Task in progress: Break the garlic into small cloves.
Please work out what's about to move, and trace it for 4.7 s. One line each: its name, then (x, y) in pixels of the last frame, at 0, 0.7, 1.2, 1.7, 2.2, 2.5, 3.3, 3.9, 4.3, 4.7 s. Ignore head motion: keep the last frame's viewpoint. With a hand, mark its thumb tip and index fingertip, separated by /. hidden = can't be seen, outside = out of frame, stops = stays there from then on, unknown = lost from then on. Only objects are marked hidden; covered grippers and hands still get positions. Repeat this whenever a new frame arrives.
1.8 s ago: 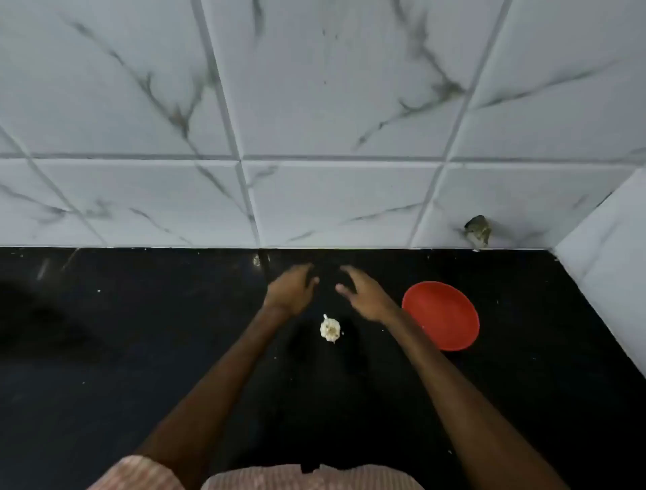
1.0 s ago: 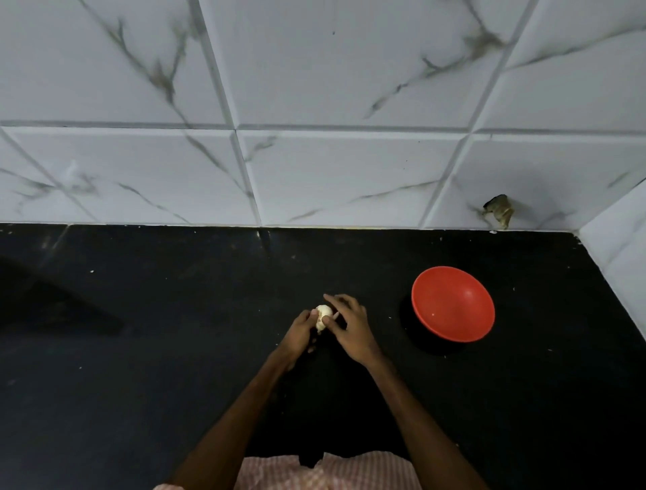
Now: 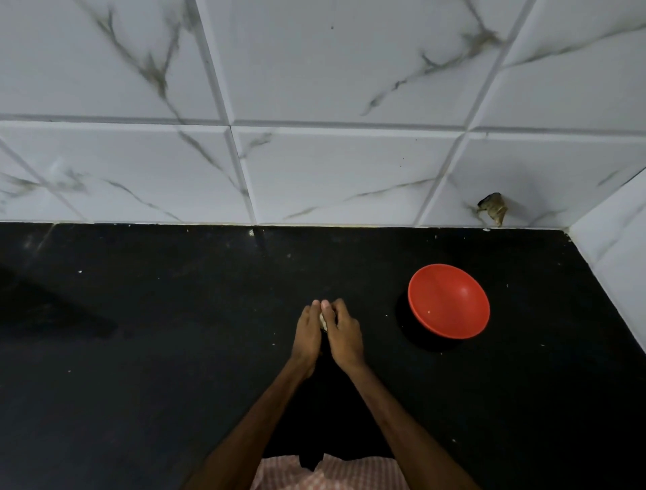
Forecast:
white garlic bulb with stalk: (323, 320) (312, 323) (310, 315) (306, 315) (298, 315) (291, 310) (302, 310) (310, 310) (302, 303) (309, 310)
left hand: (318, 304)/(332, 314) (300, 311)/(314, 318) (302, 300)/(304, 307) (296, 302)/(305, 311) (283, 297)/(307, 314) (299, 293)/(299, 316) (299, 292)/(325, 313) (310, 289)/(322, 317) (292, 288)/(311, 310) (297, 289)/(317, 313)
right hand: (324, 301)/(321, 314) (323, 305)/(320, 309) (314, 301)/(315, 296) (311, 302)/(305, 311) (329, 314)/(327, 304) (340, 308)/(333, 300) (305, 294)/(306, 310) (320, 294)/(310, 301) (301, 300)/(306, 312) (316, 306)/(313, 313)

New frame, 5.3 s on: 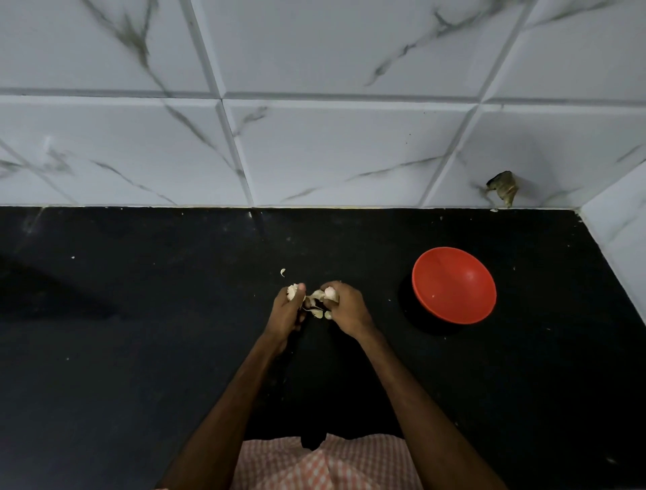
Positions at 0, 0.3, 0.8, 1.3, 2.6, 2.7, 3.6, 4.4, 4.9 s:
white garlic bulb with stalk: (294, 293) (287, 289) (302, 283) (306, 287) (309, 279) (308, 279) (306, 280) (307, 284) (307, 287)
left hand: (302, 282)/(307, 299) (292, 283)/(293, 292) (298, 282)/(316, 281) (299, 279)/(318, 284) (307, 279)/(313, 289) (305, 279)/(314, 290) (304, 282)/(312, 290) (302, 282)/(315, 284) (305, 280)/(310, 288)
right hand: (327, 302)/(322, 291) (329, 302)/(324, 287) (294, 280)/(298, 284) (318, 284)/(313, 285) (310, 275)/(307, 288) (312, 277)/(309, 290) (311, 278)/(310, 291) (310, 285)/(308, 292) (312, 284)/(307, 297)

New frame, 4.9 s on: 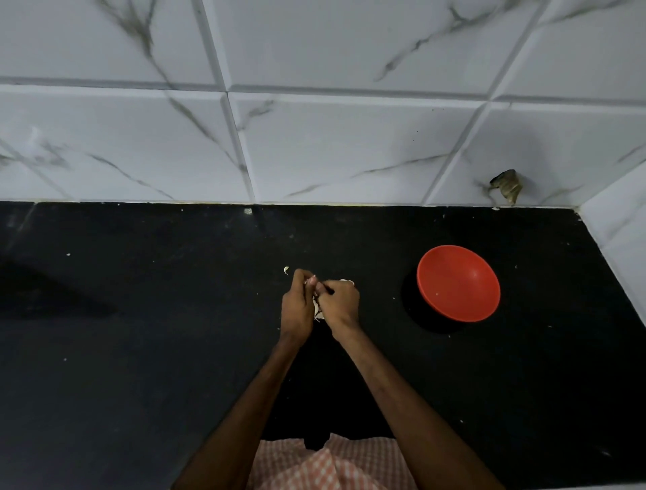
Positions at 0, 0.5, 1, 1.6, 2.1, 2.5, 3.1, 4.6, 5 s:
white garlic bulb with stalk: (312, 285) (312, 292) (313, 291) (317, 287) (311, 284) (307, 276) (310, 281) (315, 293) (268, 298)
left hand: (311, 278)/(315, 286) (305, 283)/(315, 285) (308, 282)/(317, 277) (310, 281)/(318, 275) (306, 282)/(316, 276) (303, 273)/(312, 270) (306, 278)/(316, 274) (311, 280)/(314, 280) (262, 307)/(268, 297)
right hand: (317, 283)/(312, 295) (331, 291)/(326, 290) (313, 276)/(305, 294) (321, 282)/(312, 292) (310, 277)/(307, 292) (317, 282)/(310, 283) (308, 280)/(308, 287) (314, 284)/(315, 283) (345, 303)/(333, 284)

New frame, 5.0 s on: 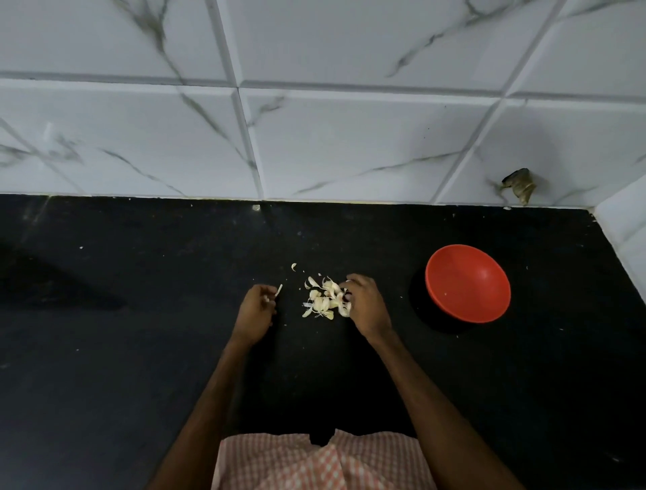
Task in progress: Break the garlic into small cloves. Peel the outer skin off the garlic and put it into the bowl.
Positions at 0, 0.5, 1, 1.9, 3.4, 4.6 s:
white garlic bulb with stalk: (276, 294) (269, 314) stops
single garlic clove: hidden (343, 296) (339, 295) (336, 281) (351, 280) (350, 283)
left hand: (270, 303)/(276, 293) (280, 273)/(286, 256) (297, 285)/(301, 282) (337, 287)/(335, 293) (343, 285)/(340, 281) (341, 282)/(343, 276)
right hand: (353, 301)/(341, 282) (348, 296)/(339, 285) (341, 298)/(336, 290) (340, 291)/(334, 288) (351, 276)/(345, 283) (361, 283)/(357, 283)

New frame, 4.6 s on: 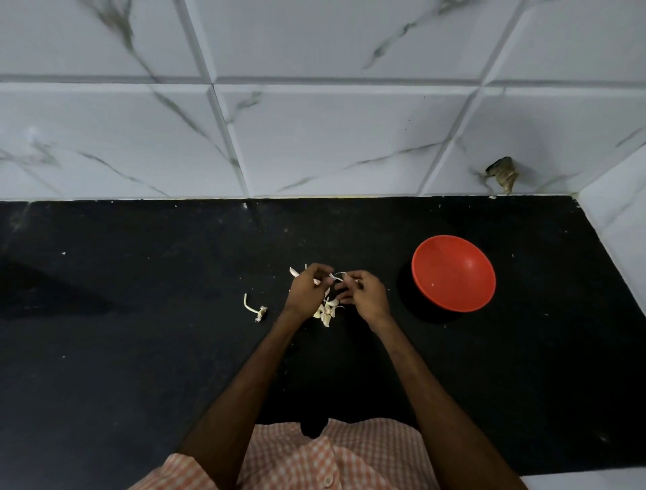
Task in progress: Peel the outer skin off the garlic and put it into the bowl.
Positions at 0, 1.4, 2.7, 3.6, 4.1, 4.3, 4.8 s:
single garlic clove: (336, 278) (329, 278) (317, 271) (313, 270) (317, 277) (317, 281) (324, 273)
left hand: (327, 278)/(329, 271) (324, 275)/(324, 276) (312, 270)/(319, 267) (311, 272)/(310, 271) (309, 282)/(313, 278) (310, 283)/(315, 281) (319, 274)/(323, 267)
right hand: (348, 278)/(344, 278) (333, 283)/(328, 279) (323, 275)/(322, 271) (331, 267)/(324, 271) (322, 276)/(323, 291) (319, 284)/(323, 298) (332, 277)/(329, 290)

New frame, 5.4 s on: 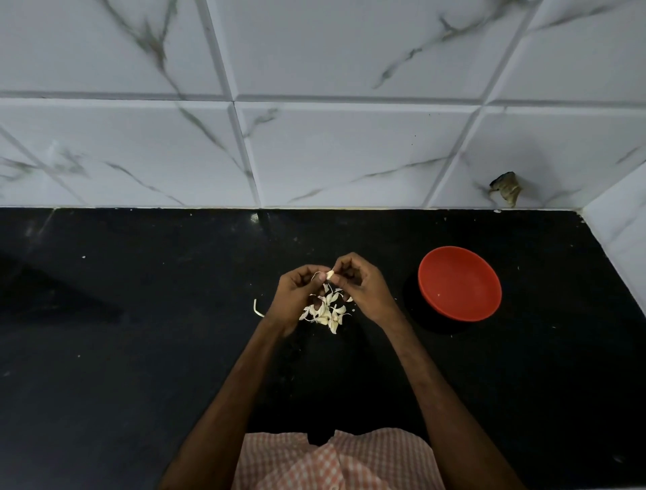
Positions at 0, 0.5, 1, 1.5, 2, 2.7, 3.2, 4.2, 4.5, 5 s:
single garlic clove: (330, 274) (325, 278) (328, 274) (331, 272) (335, 268) (333, 273) (333, 270) (327, 260) (330, 262) (337, 275)
left hand: (323, 276)/(330, 274) (325, 278)/(327, 289) (326, 271)/(327, 281) (327, 271)/(327, 281) (328, 270)/(332, 273) (324, 276)/(330, 275) (327, 273)/(332, 273) (320, 266)/(329, 280) (324, 268)/(332, 280) (332, 278)/(334, 292)
right hand: (329, 277)/(333, 273) (328, 288)/(330, 283) (332, 277)/(338, 275) (337, 276)/(339, 275) (342, 271)/(344, 269) (339, 275)/(342, 273) (341, 271)/(338, 269) (332, 278)/(334, 279) (345, 269)/(340, 265) (338, 270)/(337, 278)

